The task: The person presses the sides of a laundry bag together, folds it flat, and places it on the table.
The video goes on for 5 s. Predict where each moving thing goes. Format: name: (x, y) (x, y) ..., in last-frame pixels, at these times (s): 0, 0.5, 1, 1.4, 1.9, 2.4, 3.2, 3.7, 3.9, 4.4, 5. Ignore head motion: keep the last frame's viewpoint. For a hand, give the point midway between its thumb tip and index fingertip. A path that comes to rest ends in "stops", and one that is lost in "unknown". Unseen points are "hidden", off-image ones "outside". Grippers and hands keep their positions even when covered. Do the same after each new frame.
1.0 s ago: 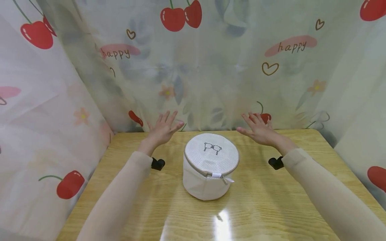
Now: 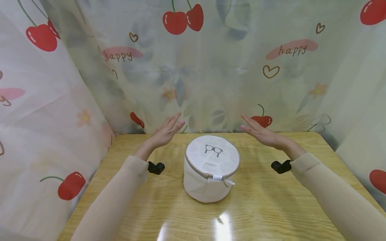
left hand: (183, 117) (183, 120) (185, 122) (186, 125) (185, 129) (187, 134) (195, 143) (196, 147) (198, 148) (198, 153) (199, 157)

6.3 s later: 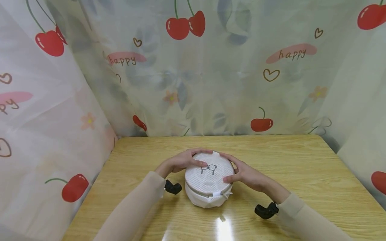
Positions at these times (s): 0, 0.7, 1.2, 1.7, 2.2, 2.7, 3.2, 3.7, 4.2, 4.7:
left hand: (210, 158) (209, 156) (209, 157) (208, 159) (203, 161) (202, 163) (202, 160) (198, 151) (201, 158) (202, 169)
right hand: (220, 164) (221, 172) (216, 173) (214, 175) (210, 177) (210, 178) (216, 171) (222, 155) (215, 160) (209, 169)

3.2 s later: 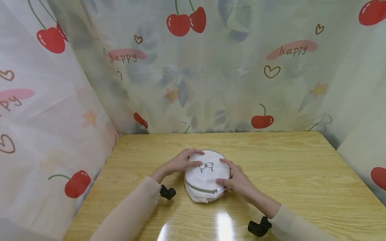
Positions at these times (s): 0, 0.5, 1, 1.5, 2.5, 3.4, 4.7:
left hand: (203, 157) (199, 148) (201, 155) (203, 166) (203, 169) (213, 191) (216, 200)
right hand: (217, 168) (223, 152) (216, 157) (210, 166) (209, 168) (207, 148) (200, 162)

